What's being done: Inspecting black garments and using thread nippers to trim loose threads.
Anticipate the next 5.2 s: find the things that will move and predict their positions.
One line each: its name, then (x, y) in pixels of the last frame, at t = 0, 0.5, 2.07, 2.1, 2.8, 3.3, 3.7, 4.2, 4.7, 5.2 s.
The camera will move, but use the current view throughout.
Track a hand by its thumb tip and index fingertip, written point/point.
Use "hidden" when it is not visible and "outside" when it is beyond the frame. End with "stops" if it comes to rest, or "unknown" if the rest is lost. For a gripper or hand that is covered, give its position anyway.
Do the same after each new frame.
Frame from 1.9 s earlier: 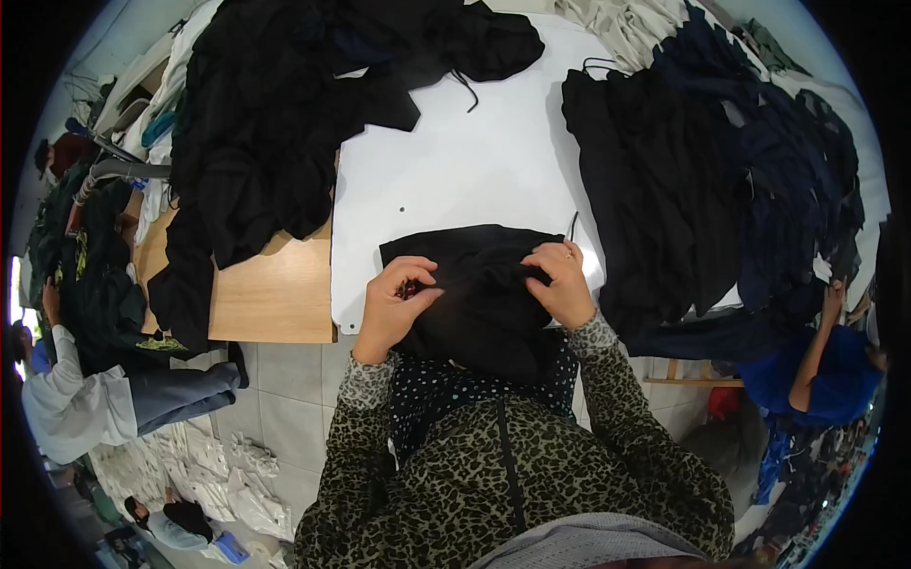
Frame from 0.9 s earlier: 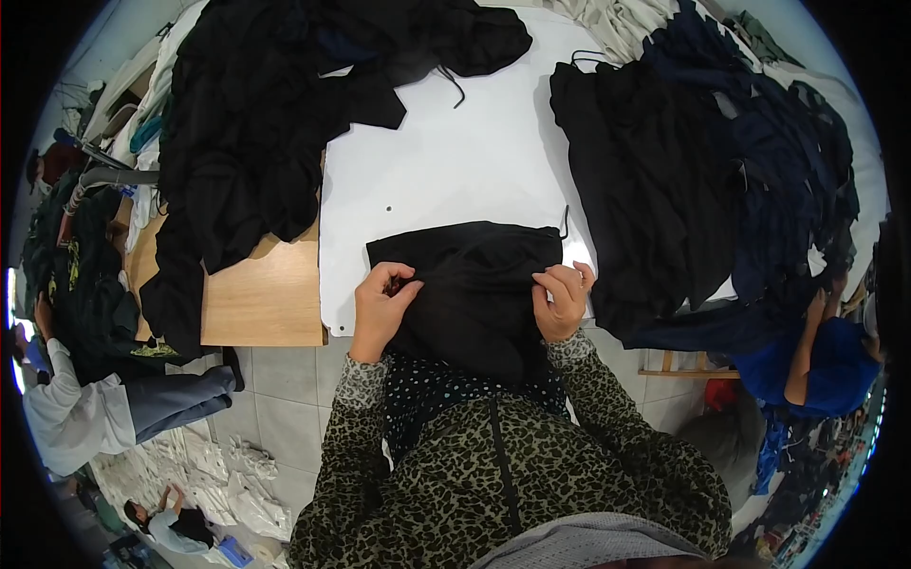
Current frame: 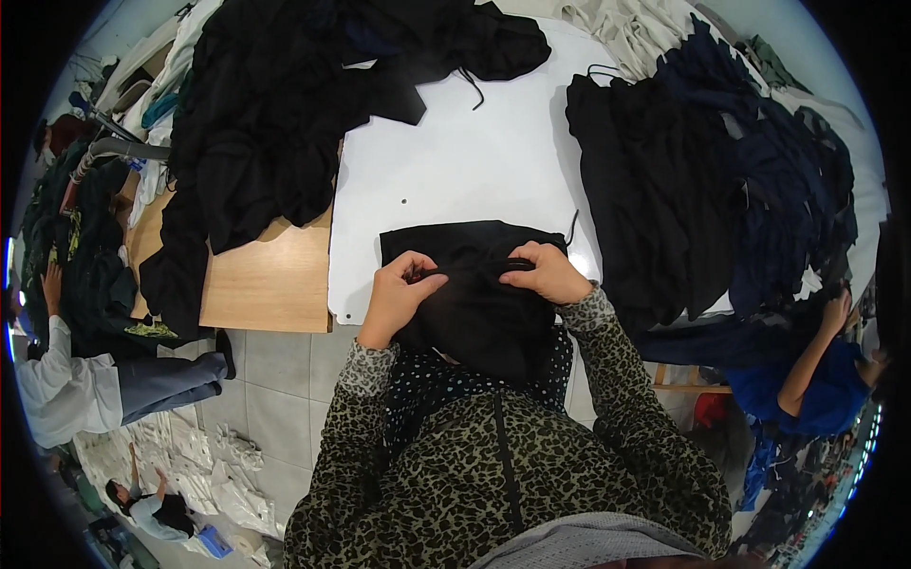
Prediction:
black drawstring pants: (478, 292) (482, 293) (497, 273) (492, 281) (463, 305) (487, 291) (487, 301) (485, 307) (495, 314) (505, 302)
left hand: (440, 277)/(431, 271) (452, 279)/(444, 270) (441, 274)/(442, 260) (430, 269)/(433, 254) (413, 278)/(421, 263) (397, 233)/(403, 214) (439, 265)/(440, 237) (453, 278)/(451, 265) (464, 283)/(458, 268) (492, 286)/(481, 270)
right hand: (503, 279)/(503, 263) (518, 277)/(509, 272) (566, 238)/(566, 224) (553, 242)/(555, 227) (474, 264)/(475, 246) (527, 240)/(521, 215) (504, 272)/(507, 260) (501, 297)/(495, 278) (511, 285)/(508, 268) (544, 274)/(532, 275)

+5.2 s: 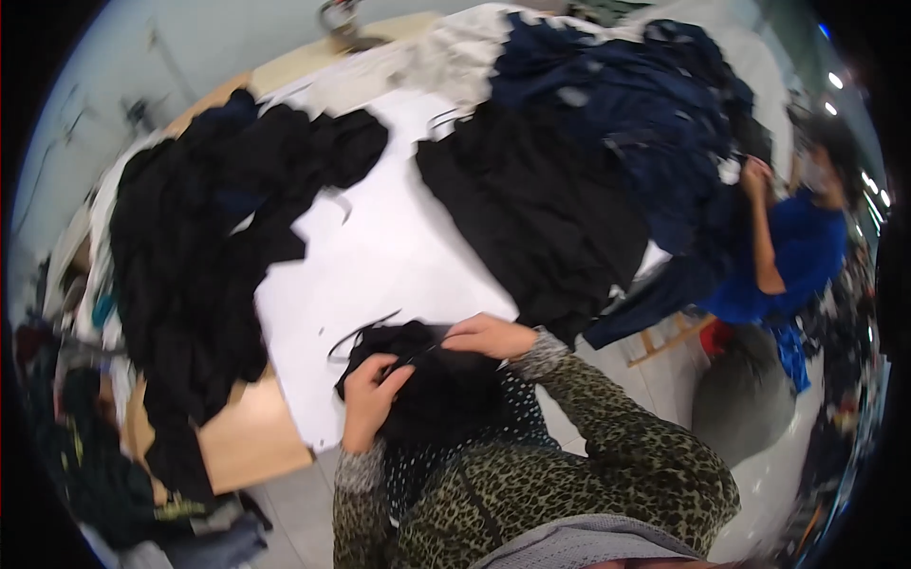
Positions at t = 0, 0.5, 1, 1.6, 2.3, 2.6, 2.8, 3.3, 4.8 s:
black drawstring pants: (430, 381) (424, 379) (423, 381) (365, 368) (426, 367) (423, 359) (427, 341) (401, 349) (396, 335)
red and silver thread nippers: hidden (388, 375) (359, 370) (238, 386) (329, 361) (337, 360) hidden hidden (440, 366)
left hand: (412, 375)/(399, 365) (418, 379)/(405, 364) (397, 371)/(381, 352) (292, 372)/(247, 334) (350, 358)/(332, 335) (355, 355)/(340, 338) (436, 380)/(416, 361) (328, 360)/(327, 362) (445, 363)/(437, 352)
right hand: (448, 343)/(443, 347) (464, 355)/(456, 347) (464, 341)/(452, 341) (447, 347)/(422, 319) (470, 323)/(464, 329) (463, 299)/(451, 309) (468, 276)/(450, 287) (481, 292)/(455, 296) (471, 281)/(453, 278)

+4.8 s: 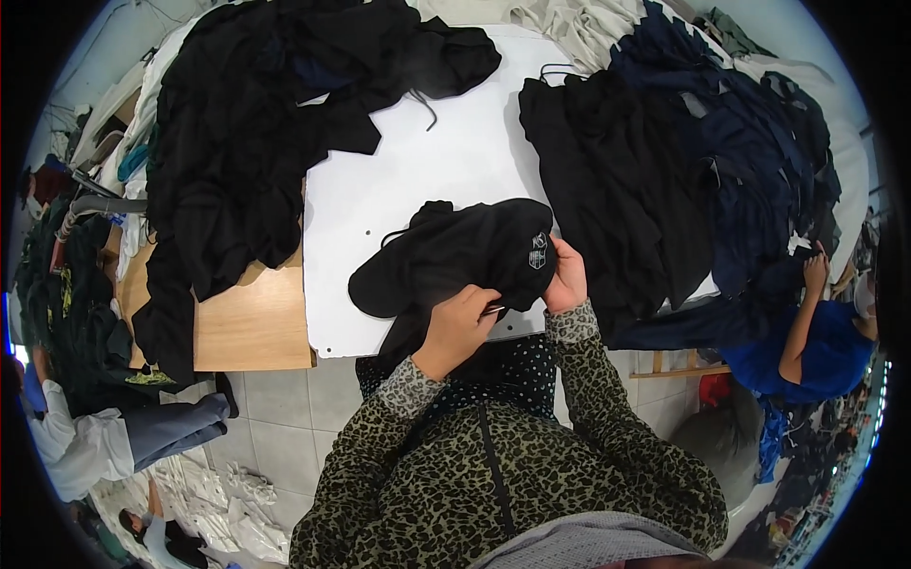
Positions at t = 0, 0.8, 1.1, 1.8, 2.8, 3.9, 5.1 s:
black drawstring pants: (455, 259) (446, 265) (441, 266) (482, 307) (484, 319) (420, 235) (432, 236)
red and silver thread nippers: (491, 309) (453, 285) (424, 279) hidden (393, 285) (331, 297) (267, 319)
left hand: (497, 307)/(494, 292) (481, 289)/(480, 290) (458, 274)/(460, 271) (449, 297)/(448, 275) (424, 286)/(412, 274) (346, 296)/(336, 285) (388, 252)/(358, 239)
right hand: (549, 234)/(534, 225) (519, 260)/(502, 262) (479, 280)/(492, 247) (522, 265)/(503, 244) (543, 261)/(531, 272) (506, 322)/(501, 288) (500, 319)/(494, 292)

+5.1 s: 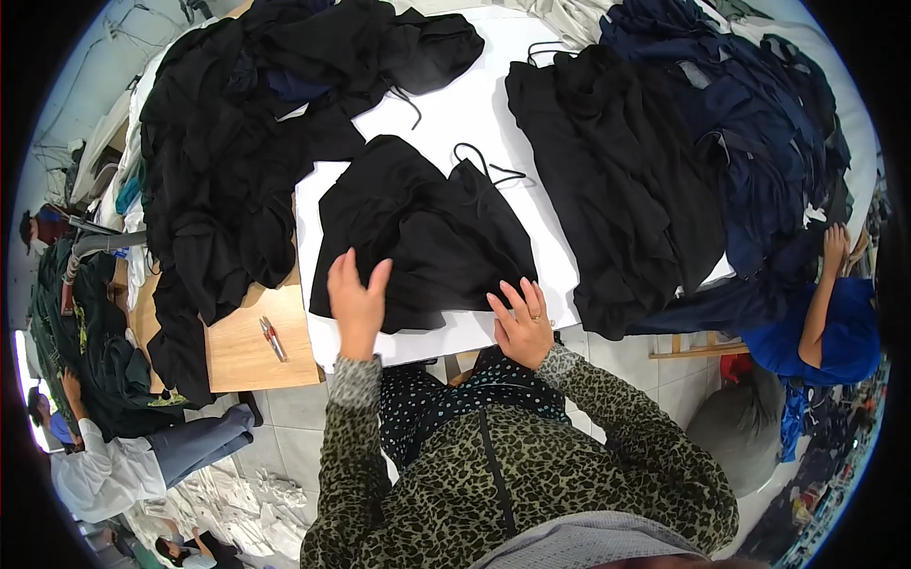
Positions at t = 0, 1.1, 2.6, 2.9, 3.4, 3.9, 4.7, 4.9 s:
black drawstring pants: (423, 242) (416, 252) (482, 352) (460, 396) (423, 235) (566, 317) (388, 74) (408, 137)
left hand: (380, 263)/(349, 252) (394, 294)/(354, 257) (357, 294)/(361, 282) (372, 408)/(368, 383) (270, 327)/(224, 313) (450, 356)/(453, 297) (461, 303)/(351, 190) (177, 205)/(179, 158)
right hand: (501, 320)/(492, 294) (508, 271)/(518, 234) (684, 308)/(651, 320) (598, 388)/(610, 341) (654, 329)/(686, 280) (823, 259)/(672, 76) (379, 173)/(326, 185) (416, 113)/(405, 71)

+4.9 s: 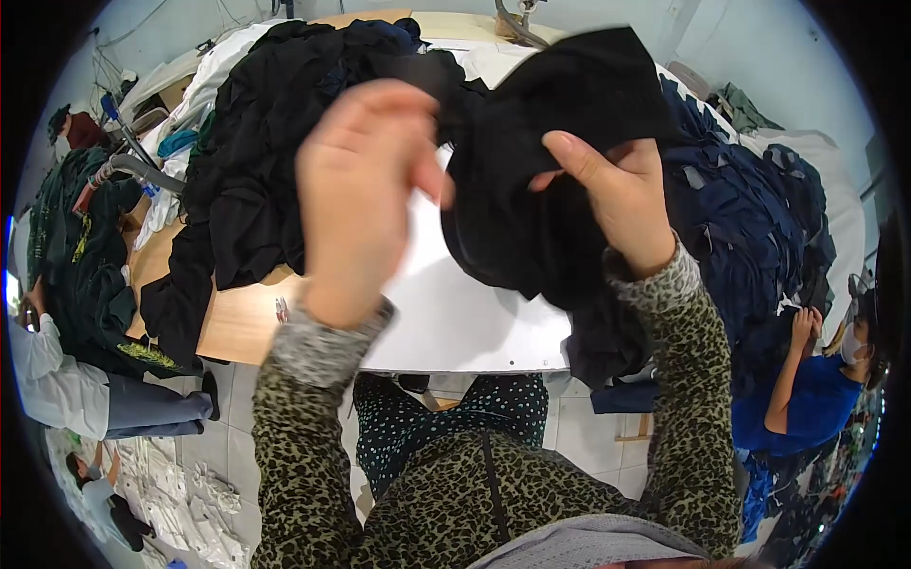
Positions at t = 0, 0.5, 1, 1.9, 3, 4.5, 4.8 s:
black drawstring pants: (555, 149) (607, 145) (578, 184) (576, 286) (446, 315) (621, 250) (621, 250)
black drawstring pants: hidden hidden hidden hidden hidden (303, 215) (327, 200)
left hand: (416, 118)/(422, 97) (549, 204)/(523, 135) (443, 208)/(455, 156) (449, 224)/(446, 209) (421, 318)/(415, 290) (309, 260)/(289, 248) (346, 196)/(341, 193)
right hand: (554, 143)/(550, 123) (562, 188)/(576, 142) (582, 194)/(584, 150) (626, 276)/(593, 250) (499, 347)/(483, 297) (704, 200)/(716, 183) (610, 222)/(633, 178)

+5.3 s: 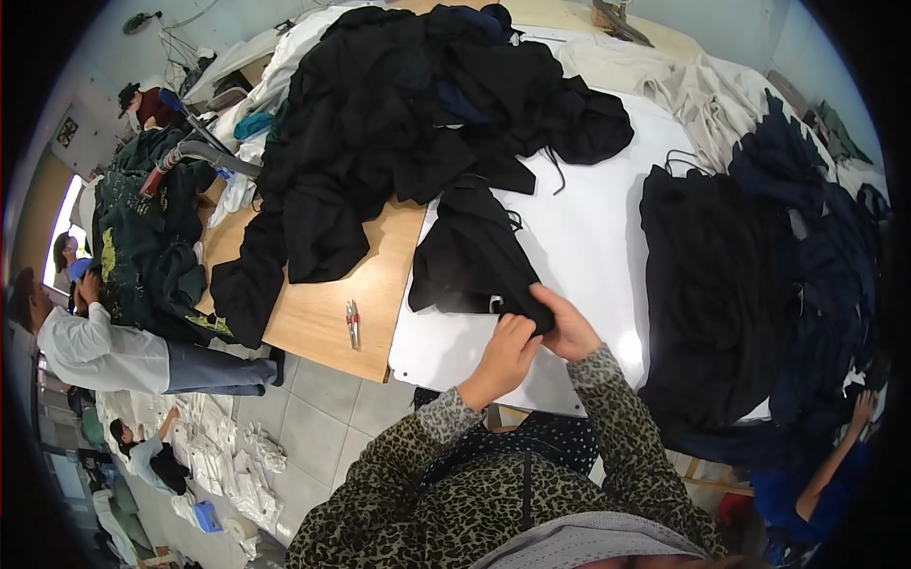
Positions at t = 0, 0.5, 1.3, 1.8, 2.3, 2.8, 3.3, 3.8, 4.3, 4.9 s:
black drawstring pants: (473, 256) (501, 305) (541, 280) (516, 319) (535, 337) (554, 323) (557, 322) (562, 322) (565, 330) (568, 342)
left hand: (539, 336)/(534, 329) (468, 340)/(463, 309) (351, 276)/(373, 234) (479, 396)/(480, 379) (424, 327)/(429, 303) (476, 360)/(485, 352) (524, 399)/(513, 344) (516, 394)/(513, 387) (493, 401)/(500, 397) (472, 356)/(487, 358)
right hand: (539, 290)/(519, 292) (563, 412)/(564, 382) (724, 289)/(723, 250) (571, 417)/(585, 395) (631, 422)/(629, 398) (536, 396)/(535, 388) (526, 399)/(533, 388) (542, 405)/(548, 390) (600, 395)/(599, 390) (625, 368)/(605, 370)

